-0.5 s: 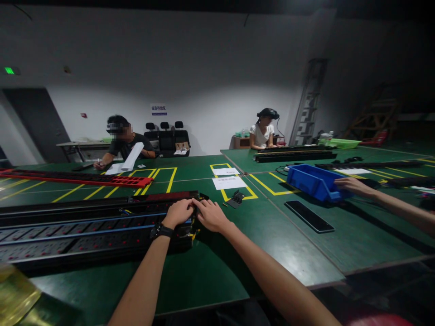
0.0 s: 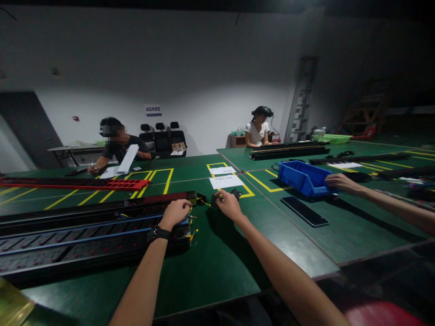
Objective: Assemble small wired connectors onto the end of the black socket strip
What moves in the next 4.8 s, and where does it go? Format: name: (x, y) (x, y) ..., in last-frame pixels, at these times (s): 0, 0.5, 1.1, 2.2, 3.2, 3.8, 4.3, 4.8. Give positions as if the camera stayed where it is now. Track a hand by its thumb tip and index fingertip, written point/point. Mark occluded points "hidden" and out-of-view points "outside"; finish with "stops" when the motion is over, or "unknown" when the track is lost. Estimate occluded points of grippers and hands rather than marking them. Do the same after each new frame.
left hand: (187, 206)/(192, 206) (187, 206)/(191, 205) (187, 207)/(191, 206) (187, 206)/(191, 206) (189, 206)/(190, 206) (196, 206)/(199, 206) (199, 207)/(201, 207) (184, 205)/(186, 207)
right hand: (219, 200)/(216, 197) (232, 196)/(233, 194) (197, 218)/(194, 219) (190, 219)/(190, 219) (191, 215)/(191, 217) (229, 195)/(228, 197) (208, 203)/(204, 199) unknown

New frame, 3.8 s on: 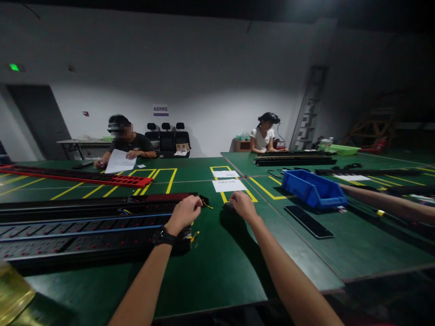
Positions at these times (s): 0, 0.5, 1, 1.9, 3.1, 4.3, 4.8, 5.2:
small black connector with yellow wires: (205, 200) (204, 201) (204, 204) (205, 208) (221, 196) stops
left hand: (198, 207)/(201, 207) (201, 208)/(203, 209) (186, 205)/(188, 207) (200, 212)/(200, 213) (233, 249)/(230, 250) (231, 250)/(225, 254) stops
right hand: (232, 199)/(231, 200) (210, 205)/(206, 201) unknown

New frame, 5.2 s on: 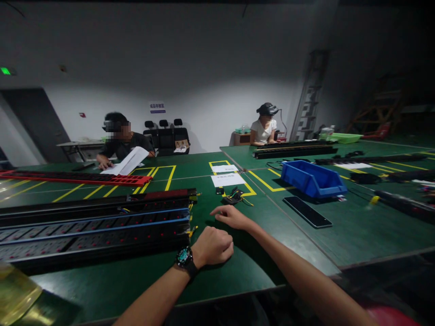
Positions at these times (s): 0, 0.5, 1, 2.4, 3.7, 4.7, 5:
right hand: (218, 216)/(213, 216) (210, 228)/(197, 230) (210, 228)/(196, 229) (235, 200)/(225, 195) (241, 201)/(237, 200) (238, 201)/(237, 202) (237, 200)/(236, 199)

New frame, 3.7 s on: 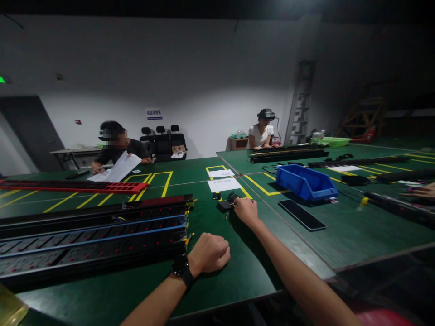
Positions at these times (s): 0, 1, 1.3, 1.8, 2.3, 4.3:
right hand: (238, 206)/(235, 205) (236, 206)/(235, 208) (234, 205)/(233, 204) (236, 205)/(232, 203) (233, 206)/(229, 204) (230, 205)/(225, 204)

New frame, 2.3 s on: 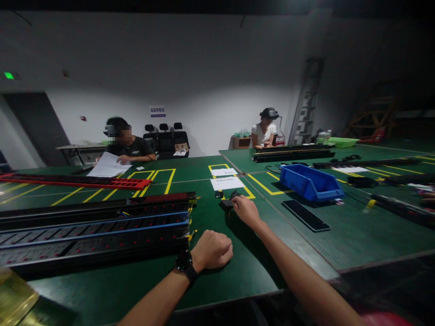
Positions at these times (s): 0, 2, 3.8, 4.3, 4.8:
right hand: (235, 204)/(232, 202) (233, 203)/(228, 203) (186, 304)/(174, 272) (226, 202)/(221, 200) (250, 193)/(248, 197)

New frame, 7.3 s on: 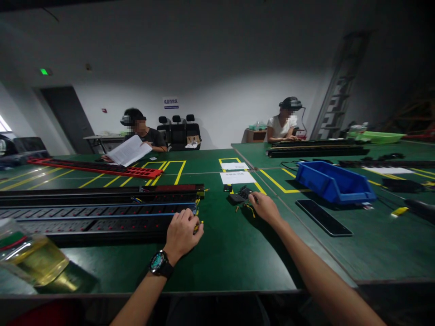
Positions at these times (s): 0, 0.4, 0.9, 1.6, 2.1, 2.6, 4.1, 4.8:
right hand: (249, 196)/(248, 199) (250, 196)/(250, 200) (245, 204)/(244, 203) (246, 206)/(244, 207) (247, 202)/(245, 203) (247, 201)/(244, 201) (248, 204)/(245, 203) (247, 206)/(244, 205)

